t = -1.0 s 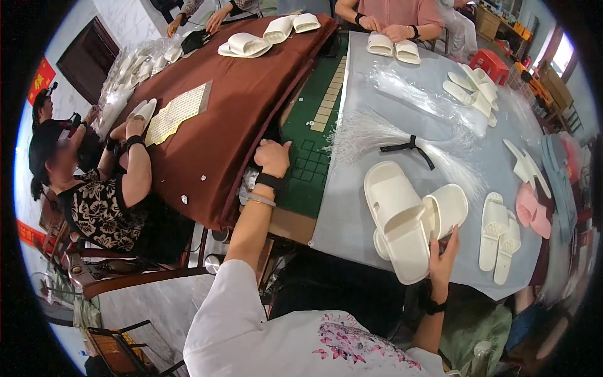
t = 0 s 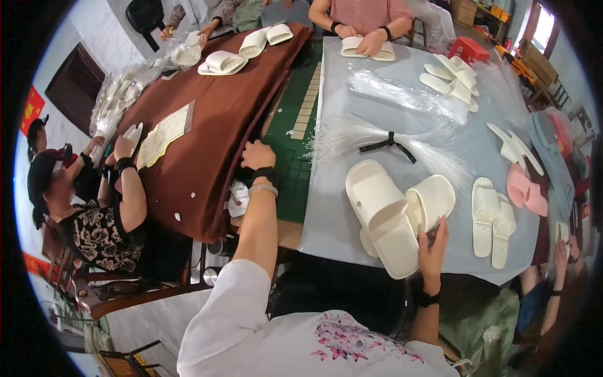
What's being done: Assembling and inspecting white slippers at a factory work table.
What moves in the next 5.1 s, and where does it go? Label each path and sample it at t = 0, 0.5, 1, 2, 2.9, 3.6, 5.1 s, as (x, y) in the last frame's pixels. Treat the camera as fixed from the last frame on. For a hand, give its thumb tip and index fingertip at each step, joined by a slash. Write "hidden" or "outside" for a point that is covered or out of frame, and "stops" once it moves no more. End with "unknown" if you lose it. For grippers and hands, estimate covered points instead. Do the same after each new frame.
large white slipper: (423, 207) (421, 207) (418, 204) (418, 205) (419, 204) (418, 203) (386, 212)
left hand: (263, 148)/(258, 146) (304, 156)/(289, 152) (315, 163)/(290, 148) (274, 176)/(250, 171) (315, 191)/(302, 173) (303, 177)/(282, 164) (307, 193)/(302, 177)
right hand: (423, 235)/(444, 217) (424, 232)/(444, 214) (424, 234)/(437, 216) (426, 234)/(437, 216) (425, 234)/(437, 219) (429, 230)/(439, 214) (420, 220)/(416, 211)

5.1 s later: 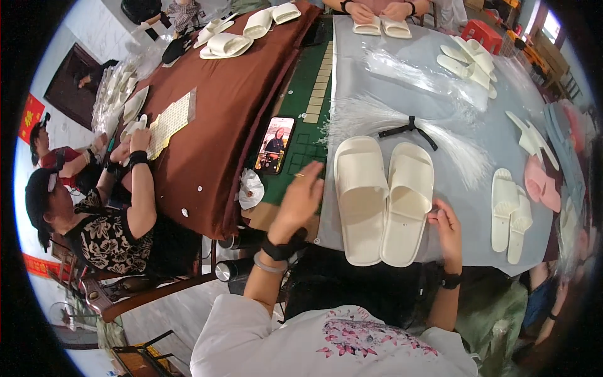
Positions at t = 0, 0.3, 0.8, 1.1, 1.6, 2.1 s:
smartphone: (274, 145) (273, 139) (268, 132) (265, 130) (266, 142) (266, 142)
left hand: (322, 182)/(316, 164) (287, 149)/(256, 137) (277, 142)/(256, 137) (275, 140)/(255, 134) (334, 185)/(325, 164) (393, 158)/(383, 140)
right hand: (441, 211)/(436, 200) (438, 212)/(432, 202) (437, 213)/(431, 203) (440, 211)/(434, 200) (476, 199)/(479, 194) (489, 218)/(489, 218)

